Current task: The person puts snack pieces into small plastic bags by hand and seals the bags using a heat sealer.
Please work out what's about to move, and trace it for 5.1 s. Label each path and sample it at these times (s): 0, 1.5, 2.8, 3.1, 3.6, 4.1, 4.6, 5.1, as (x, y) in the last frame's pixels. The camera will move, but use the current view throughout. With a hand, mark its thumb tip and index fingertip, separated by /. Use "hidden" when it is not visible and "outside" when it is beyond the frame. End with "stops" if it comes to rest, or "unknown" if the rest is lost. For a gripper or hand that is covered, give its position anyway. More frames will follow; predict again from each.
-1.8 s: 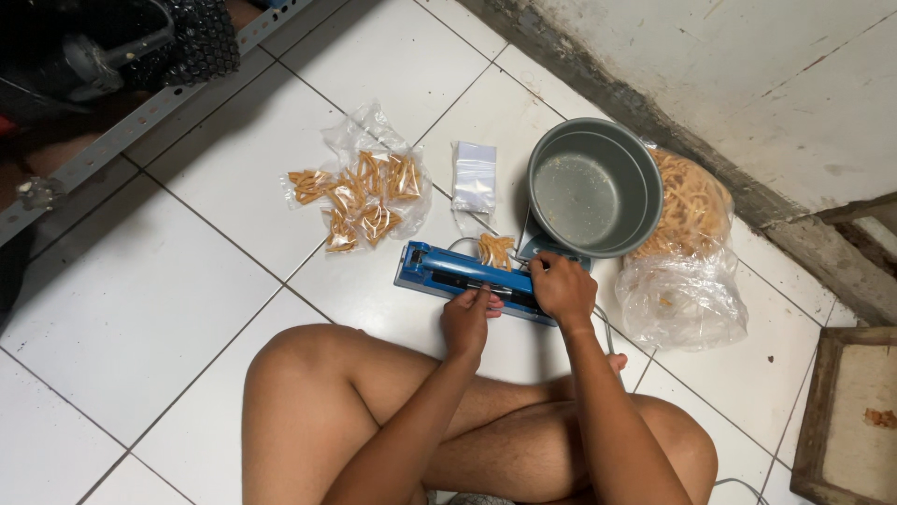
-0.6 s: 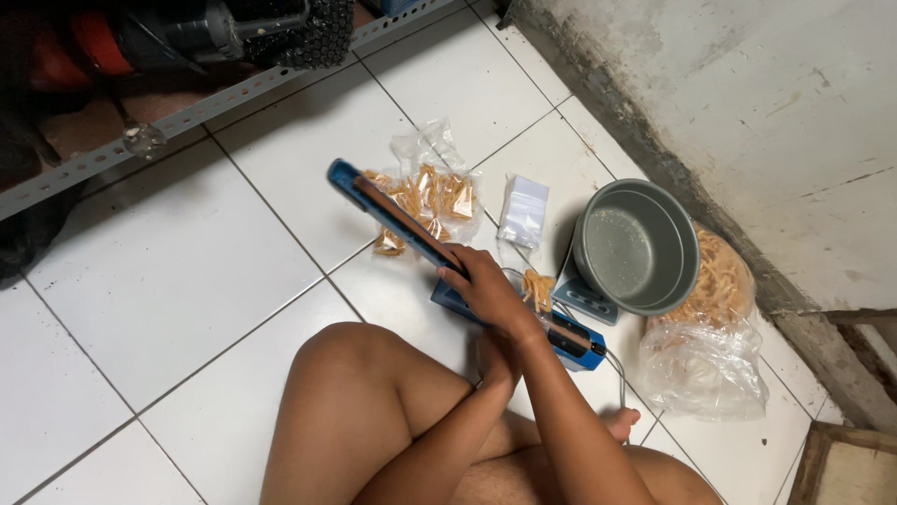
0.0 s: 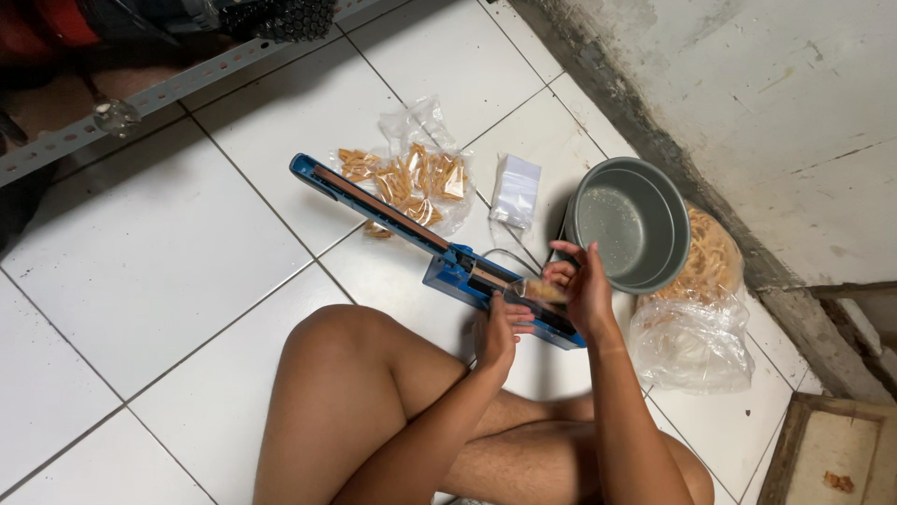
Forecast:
blue heat sealer with hinged arm: (373, 208) (373, 208) (373, 208) (373, 208) (373, 204) (552, 273) (521, 284) (516, 285)
small clear bag of snack sticks: (540, 292) (524, 316) (520, 325) (519, 323) (526, 314) (518, 323) stops
left hand: (505, 297)/(532, 311) (531, 298)/(524, 303) (532, 314)/(520, 317) (528, 312)/(519, 317) (524, 315)/(520, 320) (529, 313)/(521, 320) stops
right hand: (594, 243)/(556, 244) (567, 302)/(568, 292) (550, 302)/(546, 287) (545, 294)/(542, 283) (429, 248)/(420, 203) (619, 274)/(631, 256) (577, 279)/(570, 274) (570, 277)/(561, 287)

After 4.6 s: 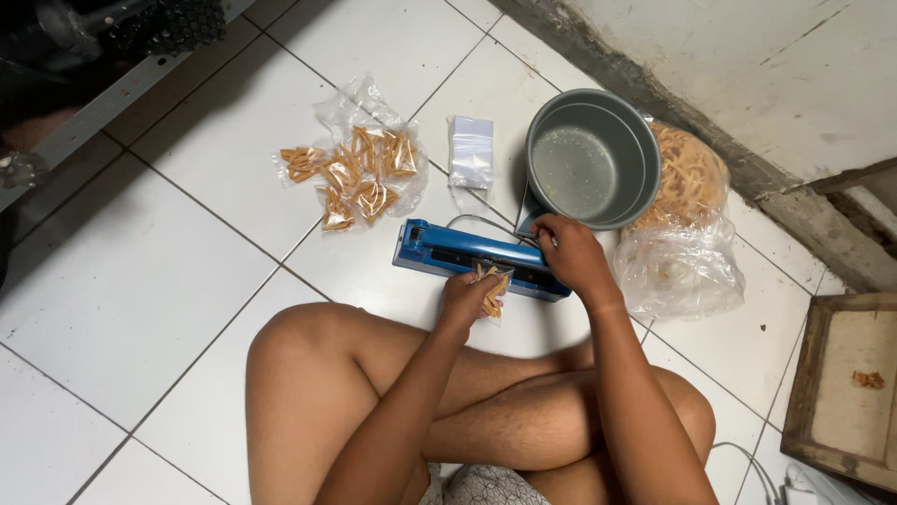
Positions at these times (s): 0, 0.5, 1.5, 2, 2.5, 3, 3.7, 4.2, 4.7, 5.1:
blue heat sealer with hinged arm: (488, 248) (485, 251) (490, 251) (489, 250) (490, 251) (508, 233) (329, 198) (320, 199) stops
right hand: (539, 232)/(532, 228) (534, 231)/(531, 243) (542, 234)/(536, 245) (543, 234)/(536, 243) (538, 235)/(534, 243) (576, 224)/(562, 204) (405, 237)/(403, 216) (499, 256)/(497, 253) (488, 256)/(490, 233) (494, 256)/(497, 234)

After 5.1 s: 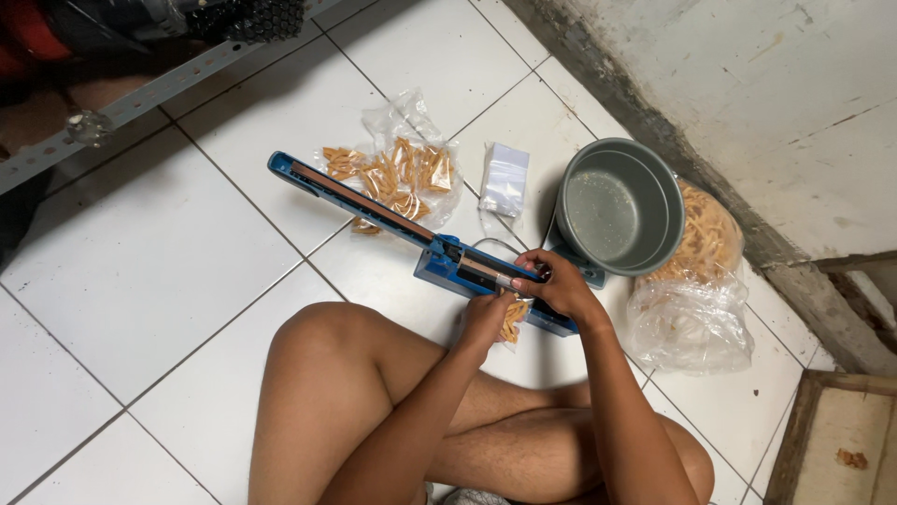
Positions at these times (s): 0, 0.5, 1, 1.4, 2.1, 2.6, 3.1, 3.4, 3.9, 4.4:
small clear bag of snack sticks: (513, 317) (513, 317) (516, 319) (517, 317) (529, 291) (506, 247) (407, 161) (407, 161) hidden hidden
left hand: (517, 299)/(520, 310) (517, 301)/(516, 310) (516, 302)/(514, 310) (515, 303)/(515, 312) (523, 268)/(527, 270) (456, 231)/(460, 228) (462, 248)/(474, 245) (480, 265)/(492, 261) (593, 321)/(602, 321) (719, 295)/(676, 293)
right hand: (514, 285)/(519, 263) (530, 303)/(536, 274) (529, 283)/(528, 280) (527, 282)/(527, 282) (540, 267)/(543, 249) (504, 248)/(504, 244) (479, 212)/(484, 214) (579, 267)/(586, 268) (681, 338)/(668, 341) (683, 309)/(669, 313)

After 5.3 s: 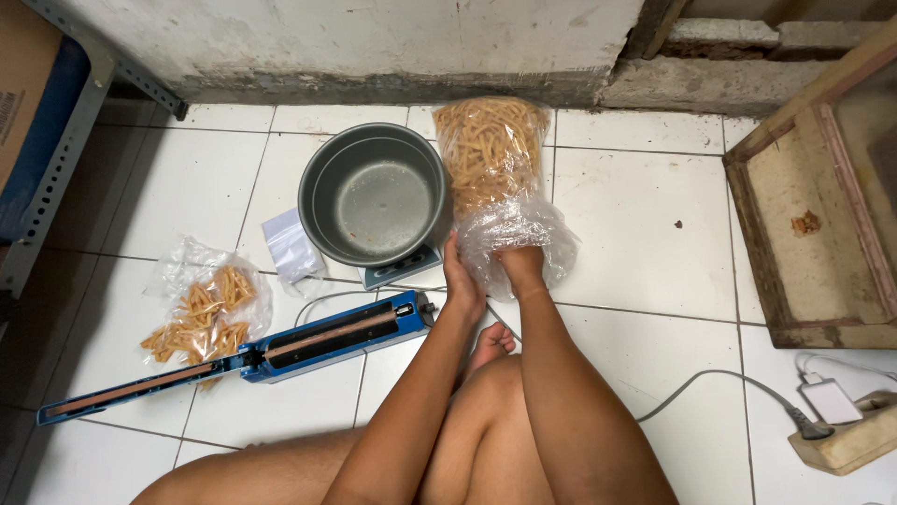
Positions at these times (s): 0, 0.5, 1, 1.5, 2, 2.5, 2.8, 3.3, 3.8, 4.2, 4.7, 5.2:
handful of yellow snack sticks: hidden hidden hidden hidden (528, 265) (460, 286) (366, 247) (358, 226) (356, 247) stops
left hand: (455, 226)/(479, 224) (458, 228)/(487, 232) (463, 232)/(484, 235) (483, 248)/(454, 237) (478, 266)/(456, 265) (392, 317)/(400, 312) (325, 346)/(334, 336) (325, 328)/(334, 319) (329, 331)/(337, 322) (324, 333)/(333, 325) (322, 329)/(331, 322) (275, 334)/(282, 326)
right hand: (495, 238)/(496, 246) (490, 237)/(490, 246) (493, 238)/(492, 247) (491, 235)/(490, 245) (522, 244)/(519, 255) (445, 273)/(452, 290) (354, 234)/(365, 250) (353, 231)/(361, 234) (364, 238)/(358, 227) (371, 240)/(370, 232) (346, 242)/(348, 241) (290, 295)/(279, 285)

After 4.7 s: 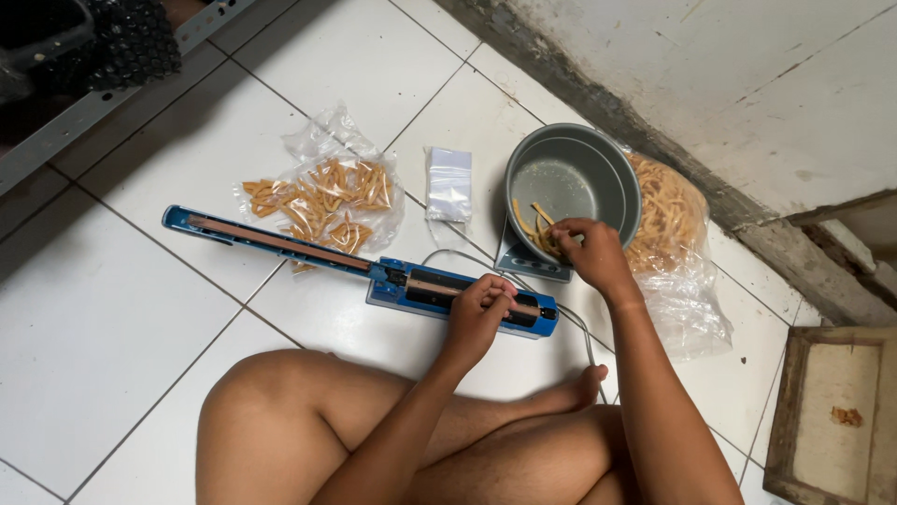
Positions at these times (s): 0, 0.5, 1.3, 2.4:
small empty clear plastic bag: (447, 230) (447, 230) (451, 232) (464, 351)
left hand: (508, 297)/(516, 294) (459, 275)/(470, 272) (458, 273)/(467, 270) (462, 265)/(472, 268)
right hand: (557, 229)/(551, 227) (466, 240)/(456, 223) (475, 219)/(470, 211) (500, 327)/(495, 315)

